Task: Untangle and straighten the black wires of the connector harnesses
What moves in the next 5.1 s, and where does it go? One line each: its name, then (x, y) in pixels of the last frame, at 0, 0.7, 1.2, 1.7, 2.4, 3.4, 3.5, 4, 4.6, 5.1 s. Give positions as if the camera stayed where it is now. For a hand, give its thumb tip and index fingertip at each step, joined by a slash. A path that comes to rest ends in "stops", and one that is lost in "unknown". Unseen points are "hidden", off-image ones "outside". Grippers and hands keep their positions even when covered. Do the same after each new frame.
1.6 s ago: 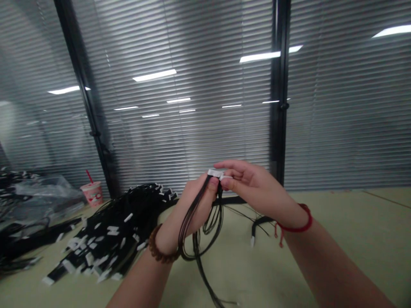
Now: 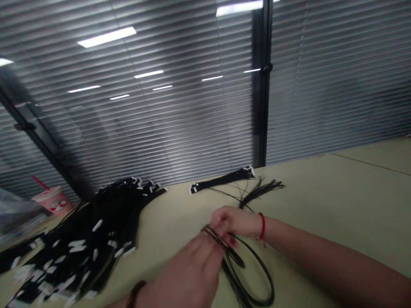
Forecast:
looped black wire harness with white connectors: (236, 261) (199, 296) (205, 284) (201, 284) (199, 281) (195, 269) (195, 272) (192, 286) (194, 287) (196, 278)
small black wire harness with frayed loose ends: (257, 192) (257, 192) (257, 192) (257, 192) (254, 194) (237, 196) stops
left hand: (212, 265)/(231, 239) (199, 262)/(209, 276) (203, 279)/(205, 295) (203, 272)/(208, 289) (207, 265)/(215, 261) (188, 246)/(193, 241) (187, 248)/(193, 244) (184, 262)/(199, 265) (189, 262)/(201, 263) (189, 250)/(199, 251)
right hand: (206, 231)/(210, 239) (200, 288)/(195, 278) (197, 277)/(210, 277) (197, 279)/(210, 265) (240, 222)/(247, 231) (253, 305)/outside (231, 293)/outside (199, 289)/outside (202, 287)/(210, 303) unknown

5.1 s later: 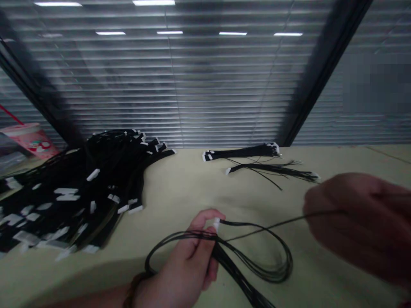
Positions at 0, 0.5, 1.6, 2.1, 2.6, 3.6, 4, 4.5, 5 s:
looped black wire harness with white connectors: (222, 250) (221, 251) (222, 263) (230, 279) (219, 251) (223, 255) (224, 257) (220, 258) (220, 259)
left hand: (216, 220)/(220, 221) (211, 225)/(216, 222) (214, 234)/(228, 235) (231, 250)/(242, 251) (207, 229)/(214, 220) (209, 232)/(220, 229) stops

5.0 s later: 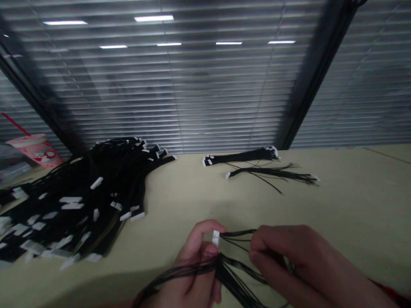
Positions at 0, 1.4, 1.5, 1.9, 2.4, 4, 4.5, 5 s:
looped black wire harness with white connectors: (222, 264) (219, 249) (219, 253) (221, 262) (223, 264) (223, 255) (223, 263) (224, 268)
left hand: (212, 240)/(222, 237) (207, 229)/(215, 224) (207, 233)/(216, 226) (212, 235)/(222, 232) (216, 238)/(227, 237) (209, 232)/(216, 229) (207, 240)/(215, 233) (214, 241)/(224, 238)

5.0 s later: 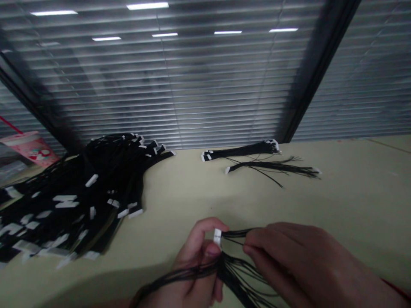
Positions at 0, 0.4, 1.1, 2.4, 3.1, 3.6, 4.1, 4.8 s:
looped black wire harness with white connectors: (223, 264) (225, 268) (226, 268) (217, 247) (223, 259) (224, 255) (225, 256) (221, 257)
left hand: (213, 237)/(223, 234) (218, 240)/(229, 238) (219, 239)/(231, 235) (205, 226)/(212, 221) (216, 233)/(223, 232) (209, 232)/(218, 227) (206, 231)/(215, 225) (207, 232)/(218, 228)
right hand: (257, 245)/(254, 266) (251, 249)/(250, 273) (256, 250)/(253, 273) (263, 269)/(272, 293) (244, 264)/(245, 286) unknown

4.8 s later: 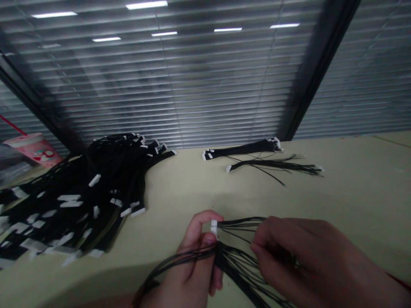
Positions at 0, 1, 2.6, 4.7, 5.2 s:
looped black wire harness with white connectors: (223, 255) (223, 254) (220, 251) hidden (227, 268)
right hand: (264, 248)/(263, 260) (255, 250)/(260, 270) (260, 273)/(250, 286) unknown

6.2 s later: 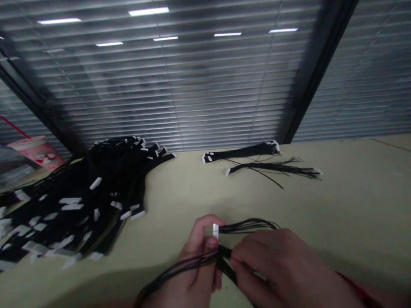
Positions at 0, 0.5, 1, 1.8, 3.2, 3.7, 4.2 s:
looped black wire harness with white connectors: (222, 257) (224, 251) (223, 255) (221, 255) (217, 242) (220, 256) (224, 256)
left hand: (214, 234)/(223, 231) (206, 232)/(214, 225) (206, 234)/(216, 229) (207, 233)/(216, 228) (202, 223)/(208, 217) (210, 232)/(220, 229) (208, 236)/(218, 229)
right hand: (242, 264)/(244, 283) (296, 180)/(291, 187) (266, 209)/(271, 227) (248, 243)/(251, 261) (290, 277)/(277, 295) (242, 265)/(235, 282) (295, 249)/(295, 295)

